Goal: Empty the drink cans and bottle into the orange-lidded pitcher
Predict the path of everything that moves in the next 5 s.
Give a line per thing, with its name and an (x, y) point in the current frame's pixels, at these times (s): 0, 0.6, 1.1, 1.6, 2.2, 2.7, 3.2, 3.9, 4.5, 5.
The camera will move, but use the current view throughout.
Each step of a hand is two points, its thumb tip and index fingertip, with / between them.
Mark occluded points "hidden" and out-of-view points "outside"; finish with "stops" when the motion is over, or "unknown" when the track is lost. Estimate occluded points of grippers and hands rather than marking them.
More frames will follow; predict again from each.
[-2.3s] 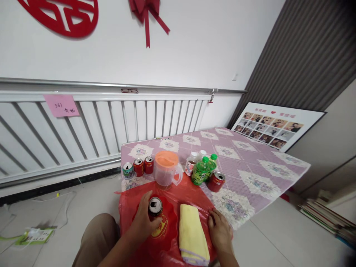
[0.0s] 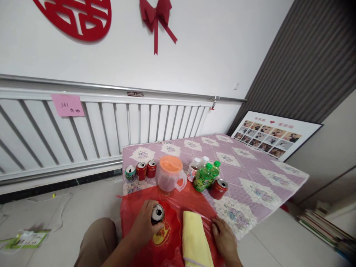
orange-lidded clear pitcher: (170, 174) (170, 174) (169, 172) (176, 181) (191, 201) (192, 216) (190, 216) (185, 213) (183, 210) (182, 210)
right hand: (213, 224)/(211, 220) (187, 177)/(185, 177) (181, 169)/(180, 176) unknown

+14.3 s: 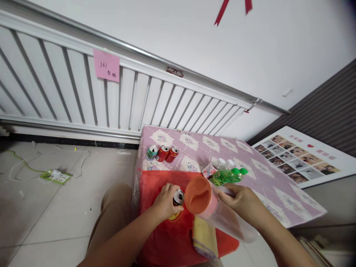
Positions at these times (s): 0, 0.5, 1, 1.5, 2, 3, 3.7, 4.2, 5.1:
orange-lidded clear pitcher: (217, 208) (217, 208) (217, 208) (215, 209) (213, 208) (197, 165) (195, 167) stops
folded yellow towel: (205, 236) (205, 236) (205, 236) (205, 236) (205, 236) (205, 236) (205, 236) (205, 236) (223, 242)
right hand: (216, 190)/(228, 200) (218, 190)/(228, 200) (217, 190)/(228, 200) (215, 190)/(225, 200) (221, 189)/(230, 201) (218, 167)/(212, 174) (223, 189)/(220, 186) (229, 236)/(226, 229) (230, 234)/(219, 223)

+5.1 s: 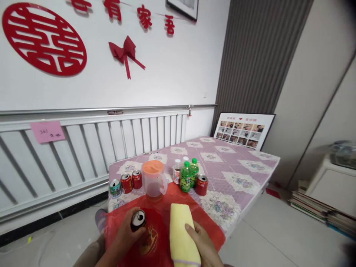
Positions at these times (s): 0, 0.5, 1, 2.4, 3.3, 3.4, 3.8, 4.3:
folded yellow towel: (183, 235) (167, 226) (164, 226) (163, 230) (164, 236) (164, 237) (164, 234) (164, 233)
left hand: (140, 228)/(139, 210) (139, 229)/(140, 209) (139, 232)/(139, 209) (141, 225)/(137, 211) (136, 234)/(144, 211) (137, 234)/(143, 209) (142, 230)/(140, 214) (139, 234)/(144, 210)
right hand: (184, 223)/(180, 219) (169, 208)/(167, 203) (166, 209)/(161, 207) (163, 214)/(158, 208) (162, 221)/(159, 213) (163, 222)/(160, 213) (163, 218)/(159, 210) (164, 218)/(158, 210)

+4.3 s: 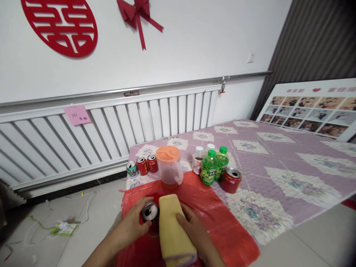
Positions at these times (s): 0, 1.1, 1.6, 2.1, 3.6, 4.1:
left hand: (147, 222)/(155, 199) (147, 219)/(151, 195) (151, 216)/(151, 194) (147, 221)/(154, 195) (152, 216)/(151, 193) (148, 220)/(153, 194)

